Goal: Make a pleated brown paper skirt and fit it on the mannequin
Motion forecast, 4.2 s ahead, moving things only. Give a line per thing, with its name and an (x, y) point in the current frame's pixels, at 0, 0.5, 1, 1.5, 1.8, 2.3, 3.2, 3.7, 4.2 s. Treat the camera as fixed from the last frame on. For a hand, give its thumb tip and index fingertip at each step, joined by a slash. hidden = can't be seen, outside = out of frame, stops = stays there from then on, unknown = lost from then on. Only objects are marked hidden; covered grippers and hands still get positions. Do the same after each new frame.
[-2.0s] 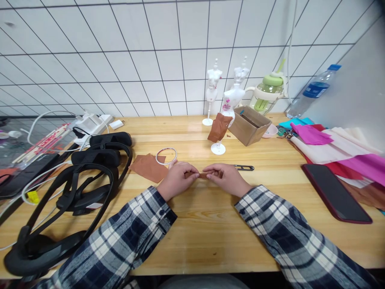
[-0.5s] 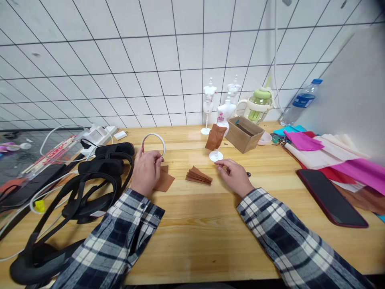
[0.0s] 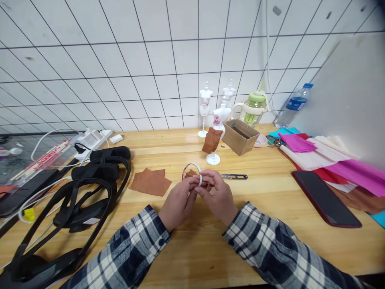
thin white tape roll: (192, 176) (192, 176) (191, 176) (195, 180) (189, 175) (158, 162) (159, 167) stops
short white tape strip: hidden hidden hidden hidden hidden hidden (196, 177) (201, 173) (197, 185)
left hand: (197, 191)/(201, 183) (198, 191)/(202, 186) (198, 190)/(201, 188) (195, 186)/(199, 183) (188, 182)/(189, 182) (162, 167)/(163, 167) (192, 181)/(192, 185) (193, 183)/(203, 179) (197, 186)/(197, 187)
right hand: (197, 187)/(199, 175) (200, 186)/(204, 181) (200, 185)/(205, 187) (208, 177)/(208, 180) (202, 183)/(202, 187) (205, 179)/(206, 185) (212, 171)/(212, 166) (205, 181)/(202, 180) (200, 183)/(198, 187)

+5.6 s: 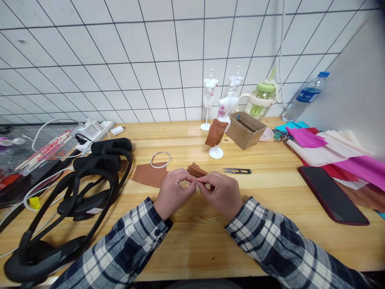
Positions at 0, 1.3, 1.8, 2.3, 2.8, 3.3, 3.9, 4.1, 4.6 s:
short white tape strip: (197, 182) (203, 177) (200, 181) (197, 185) (202, 190) (201, 188) (199, 185) (199, 185) (205, 181)
left hand: (195, 181)/(194, 185) (195, 182)/(191, 186) (189, 180)/(186, 182) (191, 183)/(193, 185) (179, 179)/(174, 185) (187, 173)/(192, 165) (198, 182)/(197, 178) (198, 183)/(196, 181) (188, 179)/(185, 186)
right hand: (200, 183)/(197, 183) (212, 176)/(214, 178) (216, 167)/(216, 169) (194, 192)/(195, 194) (198, 194)/(193, 188) (201, 186)/(195, 176) (202, 185)/(203, 180) (201, 186)/(203, 180) (209, 178)/(212, 175)

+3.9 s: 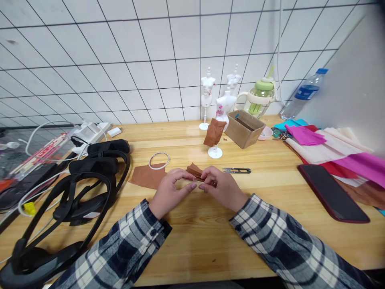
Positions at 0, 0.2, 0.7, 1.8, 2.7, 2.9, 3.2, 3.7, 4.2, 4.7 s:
short white tape strip: (198, 186) (198, 187) (204, 182) (209, 175) (225, 162) (226, 163) (224, 160) (225, 161) (202, 183) (197, 184)
left hand: (197, 184)/(196, 179) (197, 184)/(195, 182) (186, 181)/(183, 188) (192, 181)/(194, 178) (196, 184)/(200, 175) (196, 184)/(200, 175) (196, 185)/(200, 175) (196, 186)/(201, 175) (200, 187)/(183, 157) (195, 183)/(185, 159)
right hand: (201, 186)/(202, 181) (200, 187)/(202, 181) (207, 179)/(211, 176) (217, 171)/(209, 175) (223, 162)/(225, 156) (224, 161)/(224, 163) (228, 163)/(220, 156) (221, 163)/(220, 160) (204, 181)/(207, 185) (200, 185)/(200, 187)

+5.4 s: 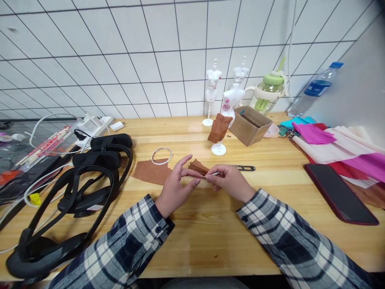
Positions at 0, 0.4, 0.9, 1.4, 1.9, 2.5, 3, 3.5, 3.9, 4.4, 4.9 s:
pleated brown paper: (200, 169) (200, 169) (200, 169) (200, 169) (200, 169) (201, 167) (197, 173) (195, 180) stops
short white tape strip: (212, 174) (227, 152) (226, 156) hidden hidden hidden (228, 160) stops
left hand: (199, 180)/(191, 156) (198, 180)/(194, 159) (198, 179)/(195, 160) (199, 182)/(202, 171) (201, 187)/(206, 172) (193, 174)/(192, 159) (193, 176)/(194, 163) (195, 181)/(196, 177) (196, 182)/(196, 176) stops
right hand: (206, 176)/(207, 177) (230, 152)/(228, 151) (226, 157)/(225, 159) (214, 167)/(210, 163) (208, 172)/(207, 173) (215, 169)/(215, 149) (209, 178)/(197, 162) (206, 184)/(201, 175) (208, 180)/(203, 180) (209, 178)/(201, 173) (208, 181)/(202, 180)

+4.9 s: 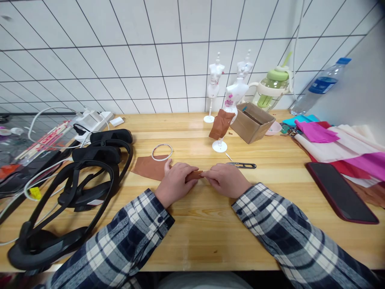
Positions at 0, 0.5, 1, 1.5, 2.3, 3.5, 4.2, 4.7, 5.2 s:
pleated brown paper: (196, 174) (196, 176) (200, 175) (201, 174) (198, 182) (203, 183) (200, 180) stops
left hand: (196, 180)/(198, 171) (196, 180)/(200, 174) (197, 178)/(202, 178) (197, 178)/(202, 175) (201, 181)/(203, 169) (198, 175)/(199, 173) (195, 169)/(199, 171) (200, 177)/(200, 175) (195, 170)/(196, 169)
right hand: (209, 177)/(203, 177) (209, 178)/(205, 179) (210, 176)/(204, 175) (212, 175)/(204, 172) (208, 175)/(202, 158) (205, 176)/(206, 172) (206, 173)/(206, 173) (208, 171)/(208, 170) (208, 170)/(209, 170)

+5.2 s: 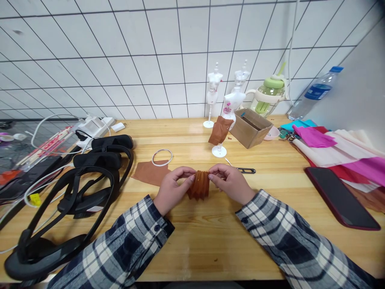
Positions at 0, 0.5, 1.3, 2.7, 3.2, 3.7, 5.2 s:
pleated brown paper: (199, 185) (200, 183) (202, 183) (199, 179) (199, 183) (196, 181) (192, 179)
short white tape strip: (228, 161) (228, 161) (228, 161) (228, 161) (228, 161) (231, 162) (206, 185)
left hand: (195, 176)/(196, 174) (193, 175)/(193, 176) (193, 175)/(194, 172) (197, 181)/(197, 181) (195, 185)/(199, 184) (199, 184)/(200, 175) (197, 183)/(198, 183)
right hand: (208, 176)/(208, 176) (209, 176)/(209, 175) (211, 174)/(210, 174) (211, 172)/(211, 176) (230, 162)/(233, 160) (232, 160)/(233, 163) (208, 183)/(211, 178)

